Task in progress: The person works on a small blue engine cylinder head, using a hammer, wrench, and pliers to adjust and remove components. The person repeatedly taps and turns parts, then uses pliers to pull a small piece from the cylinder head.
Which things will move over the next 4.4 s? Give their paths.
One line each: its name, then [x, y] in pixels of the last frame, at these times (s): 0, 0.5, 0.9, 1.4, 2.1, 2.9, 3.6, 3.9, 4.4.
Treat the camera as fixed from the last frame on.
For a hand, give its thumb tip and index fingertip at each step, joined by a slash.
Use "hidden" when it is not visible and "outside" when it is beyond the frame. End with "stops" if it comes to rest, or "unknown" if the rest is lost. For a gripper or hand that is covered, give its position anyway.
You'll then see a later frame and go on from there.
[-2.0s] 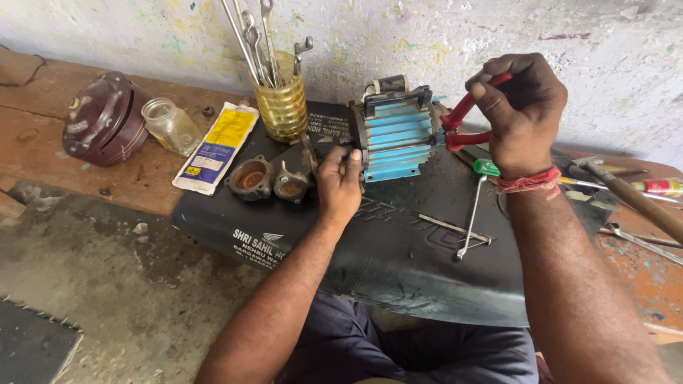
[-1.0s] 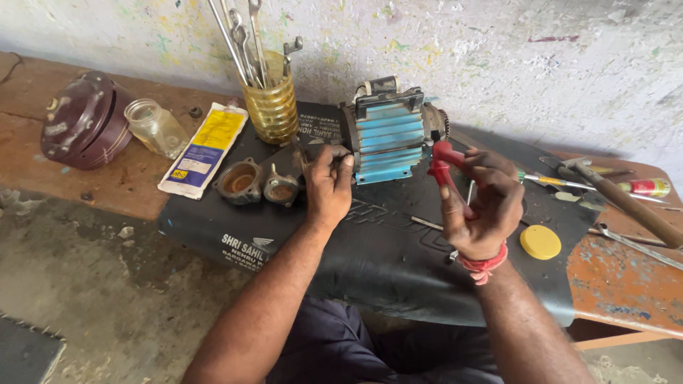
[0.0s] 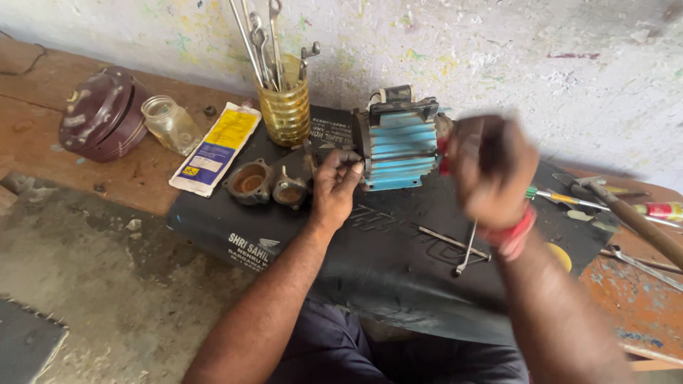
red-handled pliers: [448, 151] [455, 182] [447, 195] [463, 194] [499, 210] [489, 210] [478, 200] [479, 201] [482, 204]
left hand: [358, 165]/[358, 163] [362, 166]/[360, 162] [363, 166]/[360, 163] [364, 163]/[361, 162] [488, 222]/[515, 170] [497, 193]/[508, 148] [507, 202]/[493, 150] [504, 157]/[495, 117] [508, 198]/[502, 154]
right hand: [471, 127]/[473, 137] [456, 214]/[471, 211] [453, 179]/[470, 172] [459, 185]/[476, 172] [518, 230]/[521, 198] [507, 173]/[518, 172] [464, 216]/[507, 178] [477, 111]/[509, 121] [499, 192]/[527, 189]

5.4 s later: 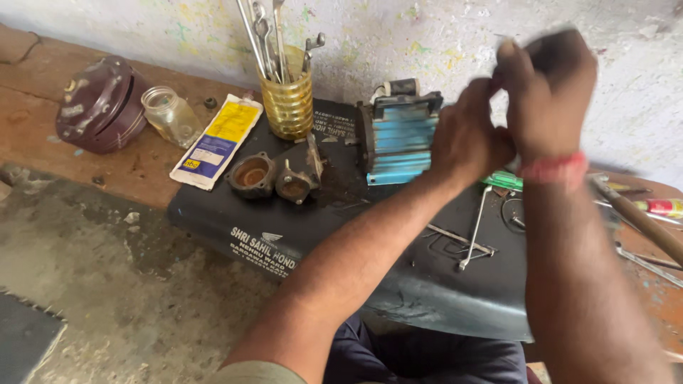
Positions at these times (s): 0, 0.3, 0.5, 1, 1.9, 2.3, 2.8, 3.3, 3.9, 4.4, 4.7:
red-handled pliers: [498, 91] [482, 200] [485, 197] [491, 188] [493, 185] [494, 183] [488, 199] [503, 116] [483, 142] stops
left hand: [513, 131]/[499, 82] [506, 200]/[500, 154] [512, 130]/[498, 90] [507, 173]/[503, 139] [506, 130]/[498, 86] [512, 175]/[505, 137] [499, 205]/[497, 169] [511, 140]/[494, 104] [361, 160]/[364, 156] [368, 161]/[367, 166] [369, 163]/[367, 160]
right hand: [504, 38]/[520, 55] [502, 193]/[521, 192] [490, 54]/[522, 63] [510, 153]/[531, 160] [498, 44]/[522, 57] [516, 140]/[533, 154] [497, 208]/[509, 202] [502, 114]/[528, 80] [503, 109]/[519, 101] [511, 119]/[524, 101] [512, 121]/[528, 103]

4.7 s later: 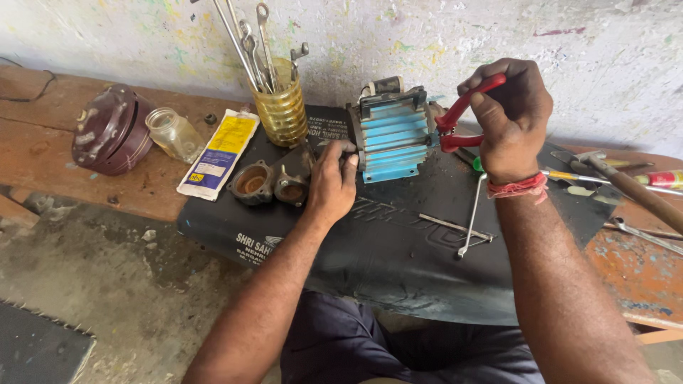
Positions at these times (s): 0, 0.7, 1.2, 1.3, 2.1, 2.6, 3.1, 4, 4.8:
silver ring spanner: [473, 213] [473, 213] [473, 213] [473, 213] [473, 213] [473, 213] [418, 232] [369, 170] [351, 193]
left hand: [355, 156]/[353, 153] [353, 151]/[355, 159] [356, 155]/[356, 156] [356, 156]/[355, 155] [356, 152]/[356, 148] [473, 227]/[450, 212] [422, 240]/[401, 234] [371, 195]/[365, 167] [366, 192]/[360, 199]

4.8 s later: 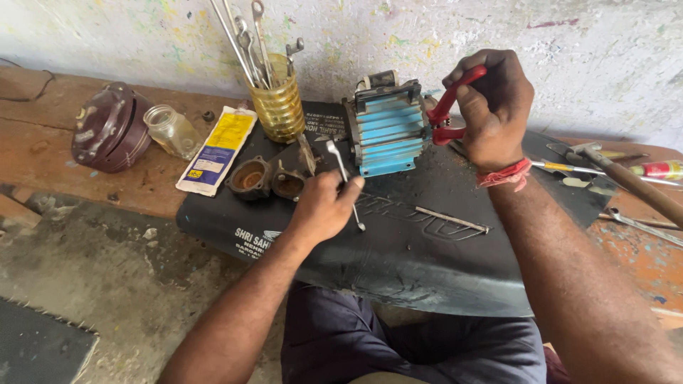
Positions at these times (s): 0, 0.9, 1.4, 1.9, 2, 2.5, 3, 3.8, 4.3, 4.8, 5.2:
silver ring spanner: [346, 185] [319, 96] [333, 101] [353, 203] [335, 190] [320, 100] [332, 166] [318, 102] [330, 96] [357, 207] [308, 135]
left hand: [361, 184]/[355, 191] [340, 114]/[332, 121] [351, 123]/[345, 122] [350, 168]/[347, 165] [345, 165]/[337, 155] [343, 128]/[337, 121] [349, 154]/[341, 149] [346, 133]/[338, 132] [347, 131]/[347, 124] [350, 184]/[355, 179] [340, 147]/[334, 143]
right hand: [464, 93]/[470, 69] [464, 96]/[468, 72] [468, 94]/[471, 70] [466, 95]/[470, 71] [466, 95]/[469, 72] [463, 94]/[467, 68] [459, 96]/[465, 70] [461, 90]/[461, 70] [460, 91]/[456, 68] stops

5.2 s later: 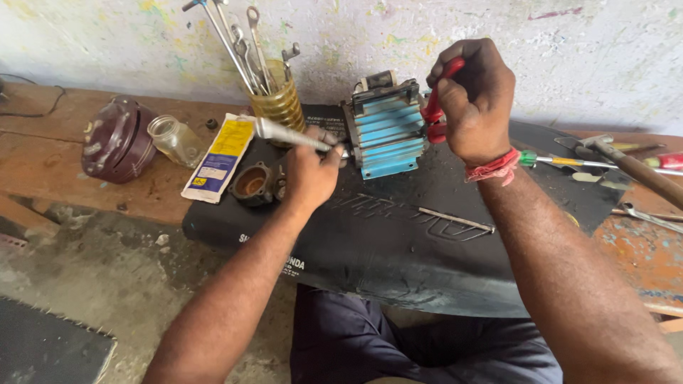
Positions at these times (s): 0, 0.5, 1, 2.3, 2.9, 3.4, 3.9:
silver ring spanner: [302, 140] [326, 103] [356, 216] [326, 102] [358, 211] [304, 121] [325, 101]
left hand: [339, 149]/[333, 145] [351, 134]/[350, 132] [354, 180]/[353, 177] [350, 130]/[354, 127] [349, 175]/[355, 164] [342, 142]/[333, 137] [347, 130]/[346, 128]

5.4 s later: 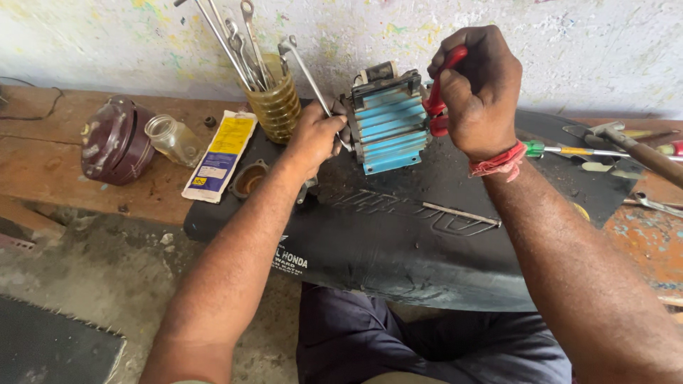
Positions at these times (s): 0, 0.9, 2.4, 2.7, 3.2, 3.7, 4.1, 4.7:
silver ring spanner: [318, 95] [329, 89] [307, 103] [321, 95] [326, 91] [340, 156] [337, 175] [321, 96]
left hand: [343, 118]/[345, 114] [349, 118]/[347, 116] [329, 104]/[336, 129] [344, 99]/[347, 130] [350, 106]/[343, 122] [355, 152]/[349, 151] [354, 155]/[346, 151] [345, 111]/[344, 134]

